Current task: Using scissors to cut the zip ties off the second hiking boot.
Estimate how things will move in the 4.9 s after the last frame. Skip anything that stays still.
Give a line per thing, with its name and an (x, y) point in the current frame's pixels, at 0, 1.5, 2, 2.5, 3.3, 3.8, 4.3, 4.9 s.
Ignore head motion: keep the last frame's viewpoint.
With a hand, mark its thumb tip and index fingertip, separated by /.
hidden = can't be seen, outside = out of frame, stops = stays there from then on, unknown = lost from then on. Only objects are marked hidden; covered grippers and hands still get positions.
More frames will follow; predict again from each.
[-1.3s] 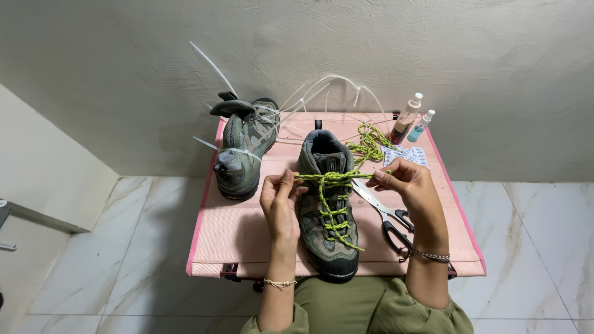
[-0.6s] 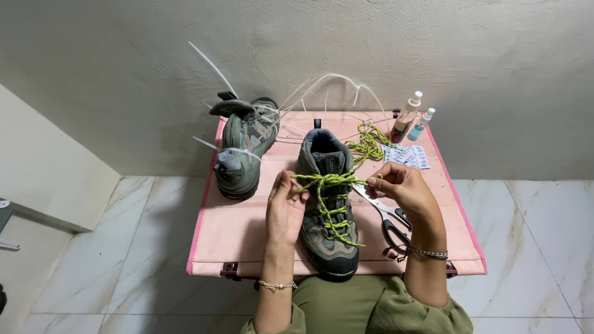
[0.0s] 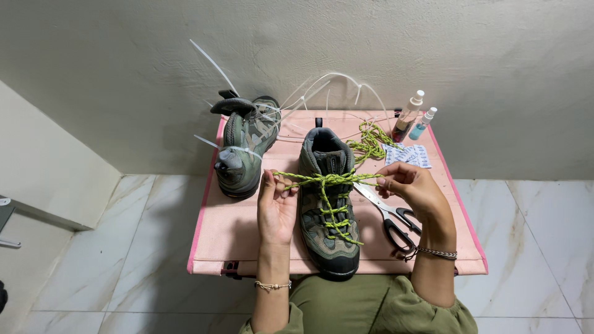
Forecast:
green shoelace threaded in boot: (329, 180) (334, 180) (339, 178) (341, 176) (335, 178) (337, 183) (333, 180) (333, 179)
left hand: (267, 177)/(276, 182) (297, 177)/(308, 169) (318, 183)/(330, 170) (323, 181)/(340, 170) (340, 185)/(332, 189) (339, 178)/(329, 188) (300, 175)/(300, 181) (287, 182)/(283, 187)
right hand: (379, 186)/(379, 179) (375, 178)/(366, 168) (373, 172)/(361, 158) (357, 179)/(345, 157) (339, 178)/(341, 177) (338, 197)/(341, 188) (366, 191)/(374, 199) (374, 180)/(380, 186)

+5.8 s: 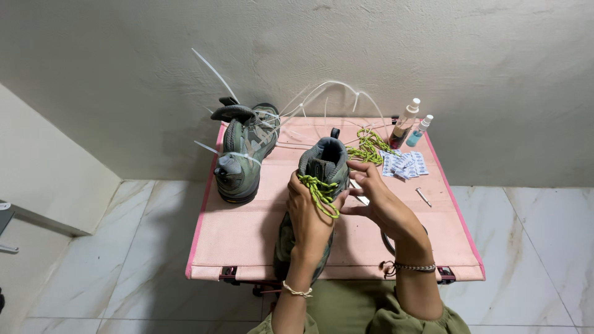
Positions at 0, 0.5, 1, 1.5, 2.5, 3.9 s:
hiking boot with green laces: (314, 199) (303, 212) (300, 212) (312, 200) (317, 196) (295, 227)
green shoelace threaded in boot: (319, 193) (298, 210) (293, 213) (304, 199) (293, 202) (305, 227)
tall spray bottle with dark red base: (404, 124) (404, 124) (404, 124) (404, 124) (403, 116) (379, 217)
left hand: (349, 200)/(298, 175) (331, 235)/(312, 181) (325, 250)/(289, 179) (345, 235)/(302, 181) (298, 209)/(299, 188) (339, 252)/(310, 210)
right hand: (355, 176)/(346, 168) (363, 164)/(351, 173) (354, 197)/(346, 190) (381, 156)/(364, 165) (410, 108)/(417, 103) (374, 230)/(381, 214)

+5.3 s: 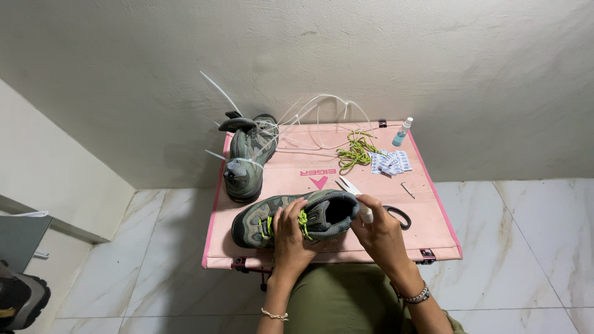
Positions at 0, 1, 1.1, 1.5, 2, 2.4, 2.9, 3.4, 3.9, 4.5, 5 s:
hiking boot with green laces: (295, 219) (304, 194) (304, 196) (313, 200) (316, 188) (314, 186) (312, 189) (305, 196) (304, 202) (317, 212) (317, 213)
green shoelace threaded in boot: (303, 221) (301, 189) (307, 188) (311, 203) (315, 190) (315, 185) (315, 186) (314, 187) (307, 198) (324, 210) (326, 208)
tall spray bottle with dark red base: (366, 213) (398, 174) (402, 156) (390, 122) (394, 110) (391, 120) (392, 118) (390, 124) stops
white silica gel packet: hidden hidden hidden hidden hidden hidden hidden hidden hidden (412, 164) (368, 185)
left hand: (335, 243)/(306, 208) (333, 189)/(292, 177) (339, 191)/(297, 177) (341, 205)/(299, 192) (344, 192)/(302, 181) (343, 188)/(303, 176) (342, 191)/(303, 176) (340, 194)/(302, 176) (335, 213)/(305, 185) (348, 234)/(330, 198) (348, 213)/(337, 199)
right hand: (360, 222)/(362, 206) (396, 164)/(406, 160) (399, 148)/(409, 145) (385, 121)/(396, 115) (388, 110)/(396, 101) (389, 113)/(394, 103) (389, 113)/(403, 99) (380, 178)/(383, 171) (405, 173)/(402, 167) (414, 164)/(417, 155) (377, 193)/(382, 186)

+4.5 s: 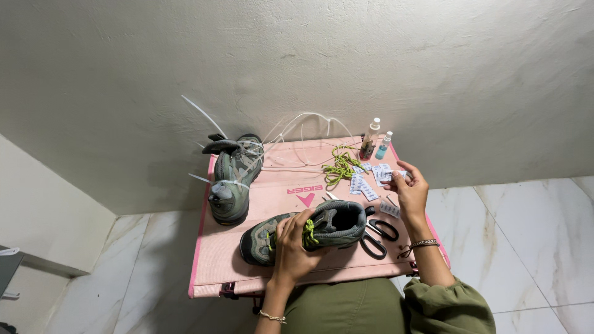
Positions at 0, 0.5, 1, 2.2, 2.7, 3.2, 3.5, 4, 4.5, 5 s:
hiking boot with green laces: (303, 232) (302, 234) (301, 235) (305, 236) (306, 233) (314, 229) (320, 229) (345, 187) (319, 165) (301, 162)
green shoelace threaded in boot: (309, 230) (309, 230) (309, 230) (309, 230) (310, 225) (267, 208) (295, 208) (325, 155) (307, 133) (296, 134)
white silica gel packet: (394, 176) (351, 202) (341, 224) (366, 212) hidden hidden hidden hidden hidden hidden
left hand: (335, 252)/(314, 216) (331, 232)/(321, 218) (335, 232)/(330, 239) (343, 256)/(306, 214) (339, 251)/(307, 217) (307, 246)/(284, 212) (323, 255)/(306, 209) (295, 239)/(286, 232) (303, 243)/(295, 235) (302, 244)/(294, 237)
right hand: (395, 177)/(398, 167) (360, 210)/(364, 202) (349, 234)/(351, 228) (370, 216)/(372, 205) (380, 211)/(373, 201) (346, 262)/(345, 202) (345, 258)/(352, 211) (347, 203)/(377, 193) (318, 179)/(346, 167) (291, 184)/(320, 174)

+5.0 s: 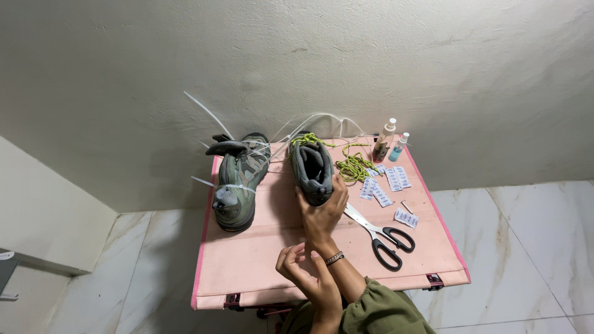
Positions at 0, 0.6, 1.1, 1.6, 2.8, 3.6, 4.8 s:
left hand: (312, 260)/(303, 252) (310, 263)/(302, 254) (314, 262)/(306, 254) (315, 262)/(308, 254) (317, 263)/(313, 253) (316, 264)/(310, 253) (334, 209)/(299, 198)
right hand: (300, 192)/(332, 182) (314, 195)/(345, 185) (305, 200)/(340, 190) (295, 206)/(325, 198) (307, 200)/(339, 192) (365, 226)/(362, 213) (321, 219)/(337, 185)

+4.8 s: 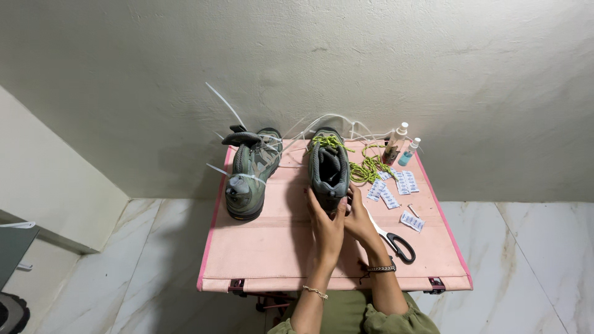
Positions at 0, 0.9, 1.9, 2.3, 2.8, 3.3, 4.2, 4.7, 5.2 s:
hiking boot with green laces: (328, 170) (315, 173) (310, 172) (296, 161) (283, 155) (285, 154) (279, 148) stops
hiking boot bound with zip ties: (251, 172) (251, 166) (189, 209) (201, 234) (265, 236) (279, 233) (282, 229) (295, 218) (299, 214)
green shoelace threaded in boot: (327, 143) (318, 143) (316, 143) (307, 139) (297, 136) (293, 132) stops
left hand: (344, 204)/(310, 192) (260, 191)/(226, 186) (180, 255)/(157, 266) (186, 284)/(168, 297) (243, 278)/(217, 269) (259, 269)/(236, 250) (274, 270)/(233, 245) (274, 236)/(256, 227) (277, 233)/(263, 226)
right hand: (330, 215)/(348, 183) (302, 213)/(322, 169) (295, 214)/(312, 184) (268, 182)/(282, 160) (318, 161)/(318, 142) (290, 180)/(296, 137) (318, 156)/(313, 146) (352, 207)/(361, 193) (332, 239)/(362, 188)

